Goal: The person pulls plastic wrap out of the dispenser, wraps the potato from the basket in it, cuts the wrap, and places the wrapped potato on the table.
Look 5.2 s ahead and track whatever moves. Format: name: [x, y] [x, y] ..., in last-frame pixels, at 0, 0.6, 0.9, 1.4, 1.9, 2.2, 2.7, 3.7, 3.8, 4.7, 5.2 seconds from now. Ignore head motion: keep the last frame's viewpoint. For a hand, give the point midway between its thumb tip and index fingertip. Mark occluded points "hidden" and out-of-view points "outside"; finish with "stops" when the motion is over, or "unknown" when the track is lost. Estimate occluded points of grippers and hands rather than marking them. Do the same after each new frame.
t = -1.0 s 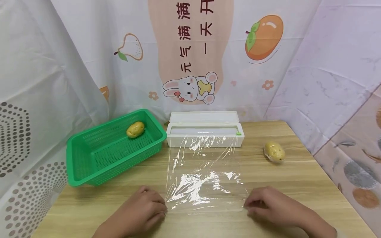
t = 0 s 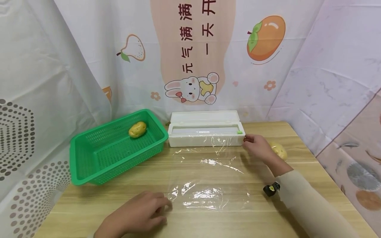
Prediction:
left hand: [166, 220] [170, 220] [170, 204] [167, 213] [166, 210] [158, 166] [142, 129] [136, 123] [136, 124] [132, 131] [133, 128]
right hand: [243, 140] [244, 164] [244, 165] [245, 162] [238, 164] stops

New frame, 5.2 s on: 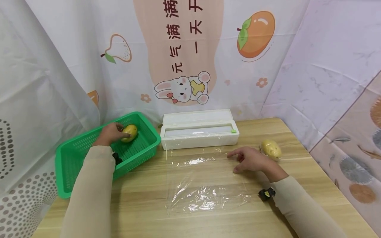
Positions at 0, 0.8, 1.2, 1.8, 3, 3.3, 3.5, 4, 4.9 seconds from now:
yellow potato: [129, 133] [129, 133] [129, 129] [131, 113] [142, 116] [154, 126] [161, 132] [173, 140] [200, 167]
left hand: [123, 132] [123, 133] [123, 129] [125, 113] [135, 116] [147, 127] [154, 133] [167, 142] [194, 170]

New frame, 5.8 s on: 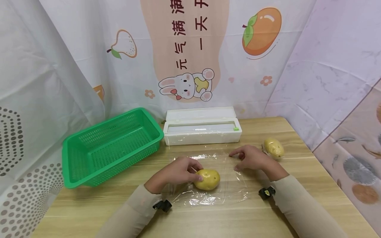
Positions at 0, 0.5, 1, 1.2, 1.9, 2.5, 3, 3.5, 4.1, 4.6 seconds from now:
left hand: [202, 179] [202, 175] [202, 174] [201, 173] [191, 176] [168, 209] [169, 207] [167, 193] [167, 180] [168, 177]
right hand: [232, 164] [232, 164] [232, 163] [232, 163] [234, 161] [244, 204] [246, 203] [246, 193] [244, 181] [240, 178]

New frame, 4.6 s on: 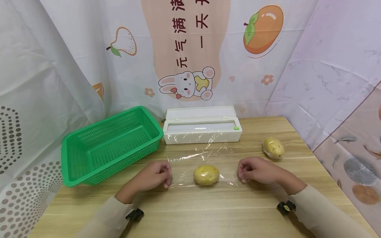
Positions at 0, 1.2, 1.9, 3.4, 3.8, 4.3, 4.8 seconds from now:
yellow potato: [206, 175] [206, 175] [206, 175] [203, 170] [202, 167] [202, 165] [202, 164]
clear plastic wrap sheet: [205, 165] [205, 165] [205, 164] [203, 161] [203, 160] stops
left hand: [167, 177] [170, 175] [175, 175] [196, 171] [196, 173] [195, 170] [196, 166]
right hand: [240, 178] [238, 168] unknown

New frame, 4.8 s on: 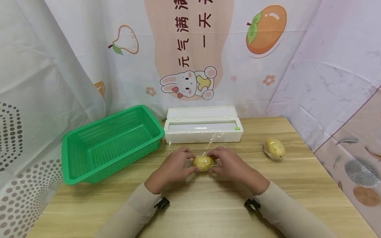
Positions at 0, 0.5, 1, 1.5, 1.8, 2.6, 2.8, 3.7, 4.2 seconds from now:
yellow potato: [204, 163] [204, 162] [204, 160] [204, 158] [204, 157] [203, 154] [203, 154] [207, 155] [207, 155]
clear plastic wrap sheet: [204, 157] [204, 155] [204, 154] [204, 153] [203, 152] [202, 150] [203, 149] [224, 153] [224, 153]
left hand: [197, 165] [197, 162] [194, 157] [194, 155] [194, 154] [193, 149] [195, 149] [212, 140] [231, 130]
right hand: [207, 166] [208, 162] [207, 158] [207, 154] [207, 153] [207, 150] [209, 149] [233, 127] [233, 129]

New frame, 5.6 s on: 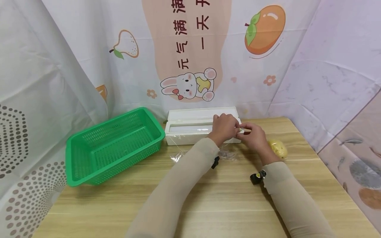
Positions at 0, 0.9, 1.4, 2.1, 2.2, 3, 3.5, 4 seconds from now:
left hand: [240, 130] [236, 132] [226, 131] [212, 131] [209, 131] [202, 131] [190, 131] [176, 130]

